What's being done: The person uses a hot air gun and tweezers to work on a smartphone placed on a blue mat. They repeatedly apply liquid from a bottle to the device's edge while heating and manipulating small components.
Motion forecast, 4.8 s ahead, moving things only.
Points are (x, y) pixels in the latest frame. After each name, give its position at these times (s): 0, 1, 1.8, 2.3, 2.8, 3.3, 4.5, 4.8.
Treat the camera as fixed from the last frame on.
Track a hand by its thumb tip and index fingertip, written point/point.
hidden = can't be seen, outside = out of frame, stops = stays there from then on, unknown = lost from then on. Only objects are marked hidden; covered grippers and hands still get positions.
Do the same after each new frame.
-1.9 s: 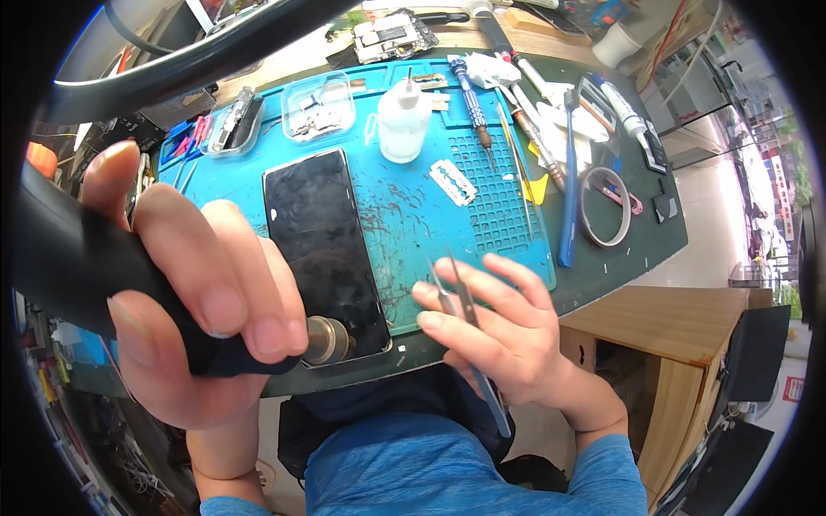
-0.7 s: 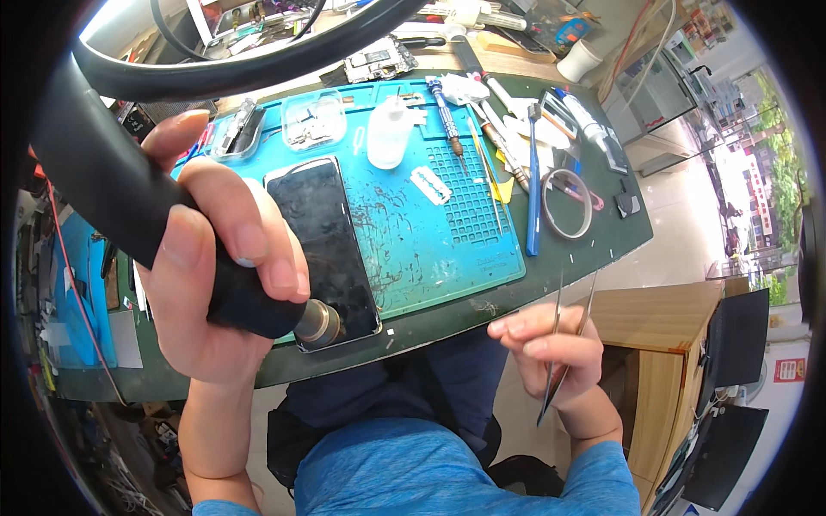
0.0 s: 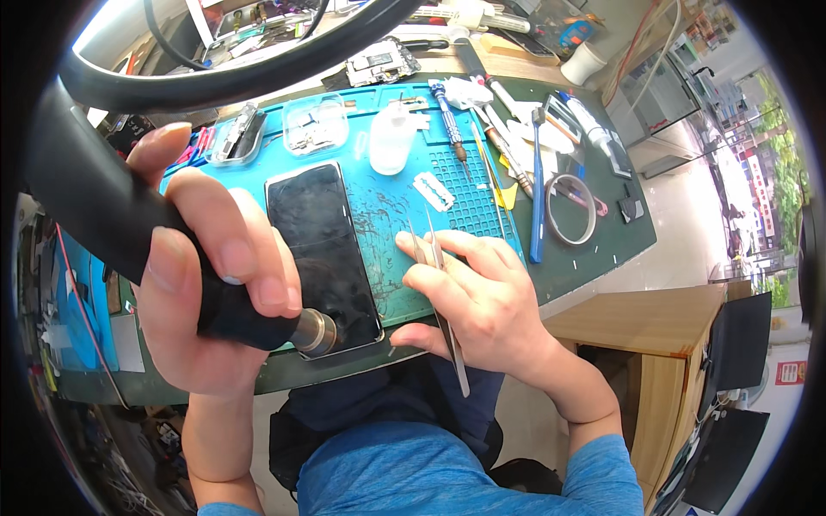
black hot air gun: (178, 258) (134, 290) (183, 263) (152, 281) (148, 307) (152, 302) (126, 305) (129, 296)
metal tweezers with white tips: (443, 307) (633, 357) (541, 358) (493, 213) (493, 213) (493, 213) (513, 236) (539, 228)
translucent needle-tip squeeze bottle: (392, 139) (392, 139) (392, 139) (392, 139) (426, 320) (423, 315) (379, 149) (379, 149)
left hand: (139, 247)/(190, 107) (67, 256)/(120, 98) (147, 280)/(193, 106) (109, 265)/(152, 112) (105, 315)/(141, 122) (107, 301)/(148, 124) (85, 290)/(127, 115) (90, 280)/(136, 120)
right hand: (391, 332)/(414, 278) (649, 338)/(642, 305) (486, 335)/(482, 308) (384, 170)/(398, 105) (454, 317)/(433, 301) (448, 312)/(434, 297) (528, 205)/(502, 188) (544, 196)/(530, 176)

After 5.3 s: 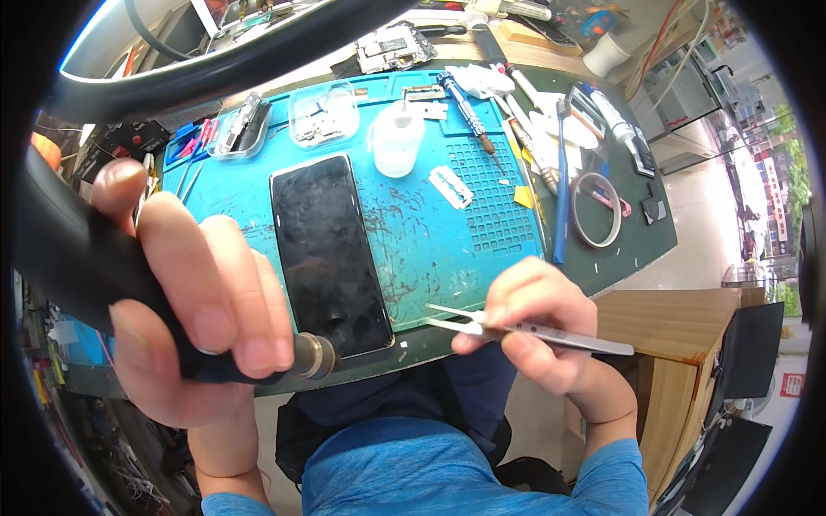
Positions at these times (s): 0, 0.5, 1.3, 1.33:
black hot air gun: (142, 307) (177, 290) (206, 277) (206, 278)
metal tweezers with white tips: (529, 333) (494, 383) stops
left hand: (113, 318)/(139, 135) (165, 336)/(177, 150) (239, 366)/(195, 140) (238, 362)/(194, 139)
right hand: (496, 340)/(484, 318) (444, 377)/(430, 358) (438, 369)/(429, 359) (438, 369)/(429, 359)

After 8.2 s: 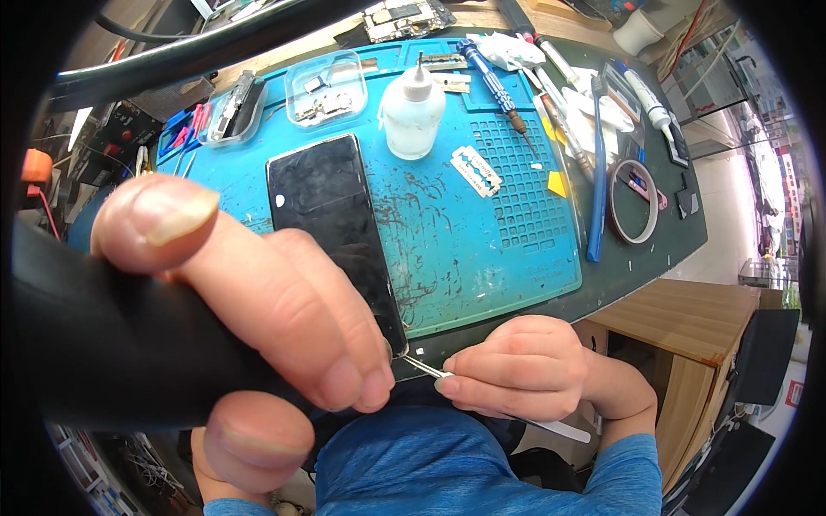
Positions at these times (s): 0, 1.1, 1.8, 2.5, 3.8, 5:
black hot air gun: hidden (182, 348) (173, 356) (146, 489) (200, 454) (155, 344)
metal tweezers with white tips: (497, 404) (493, 403) (493, 405) (526, 430) (505, 388) (494, 399)
right hand: (459, 384)/(449, 375) (462, 382)/(445, 373) (457, 385)/(445, 374) (484, 428)/(471, 413) (453, 370)/(446, 361) (449, 375)/(440, 369)

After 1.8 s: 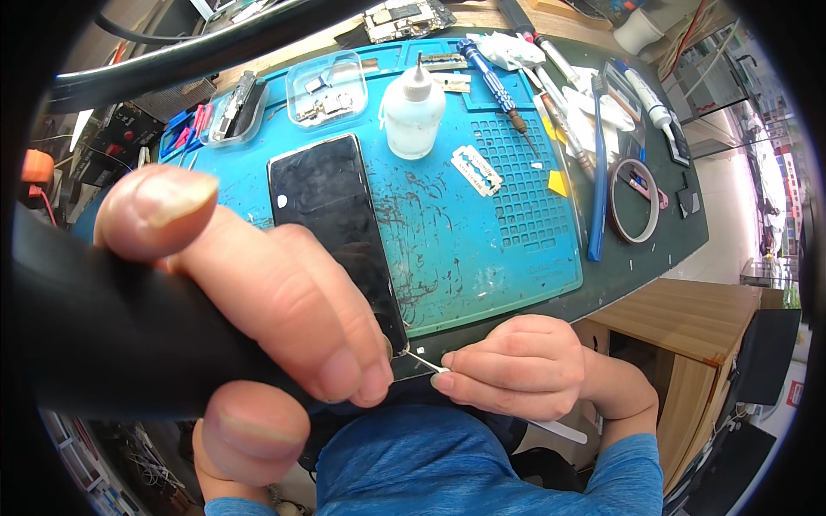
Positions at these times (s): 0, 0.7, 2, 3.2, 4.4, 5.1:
black hot air gun: (181, 343) (148, 477) (203, 446) (161, 334) (354, 423) (184, 469)
metal tweezers with white tips: (494, 402) (527, 428) (506, 386) (495, 397) (531, 479) (529, 401)
left hand: (234, 444)/(175, 107) outside/(175, 396) (337, 467)/(269, 376) (161, 328)/(182, 184) (426, 458)/(392, 431) (327, 484)/(248, 396)
right hand: (459, 383)/(446, 372) (485, 426)/(472, 410) (455, 368)/(447, 358) (450, 373)/(442, 367) (486, 467)/(478, 468) (480, 386)/(472, 376)

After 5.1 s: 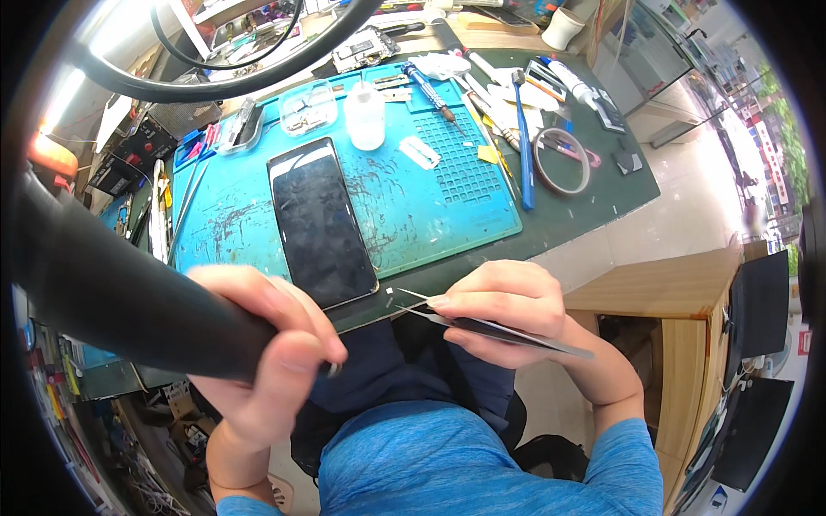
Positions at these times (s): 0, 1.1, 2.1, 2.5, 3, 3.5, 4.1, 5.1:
black hot air gun: (187, 329) (220, 192) (224, 187) (220, 197) (174, 306) (176, 298) hidden hidden
metal tweezers with white tips: (493, 329) (466, 332) (467, 334) (478, 329) (469, 333) stops
left hand: (301, 334)/(251, 279) (201, 185)/(251, 130) (213, 174)/(259, 122) (197, 194)/(241, 135) (169, 310)/(188, 250) (173, 296)/(191, 242) unknown
right hand: (449, 326)/(433, 302) (425, 320)/(411, 304) (425, 321)/(411, 306) (435, 323)/(423, 308) (423, 319)/(411, 301) stops

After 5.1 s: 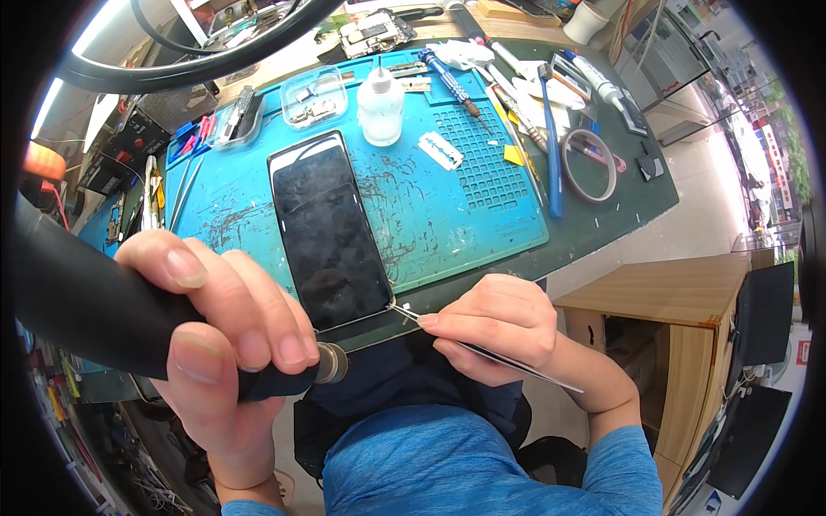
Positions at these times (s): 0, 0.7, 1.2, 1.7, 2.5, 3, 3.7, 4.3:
black hot air gun: hidden (208, 390) (284, 429) (227, 404) (123, 313) (141, 303) (138, 311) (151, 302)
metal tweezers with white tips: (487, 351) (518, 423) (526, 454) (572, 245) (491, 260) (480, 282) (495, 206) (533, 261)
translucent needle-tip squeeze bottle: (381, 110) (381, 110) (381, 110) (381, 110) (453, 263) (442, 268) (430, 131) (380, 127)
right hand: (438, 333)/(426, 320) (473, 414)/(463, 413) (478, 444)/(477, 443) (507, 201)/(515, 145) (475, 259)/(442, 240) (458, 262)/(423, 269) (420, 165)/(435, 100) (489, 256)/(468, 182)

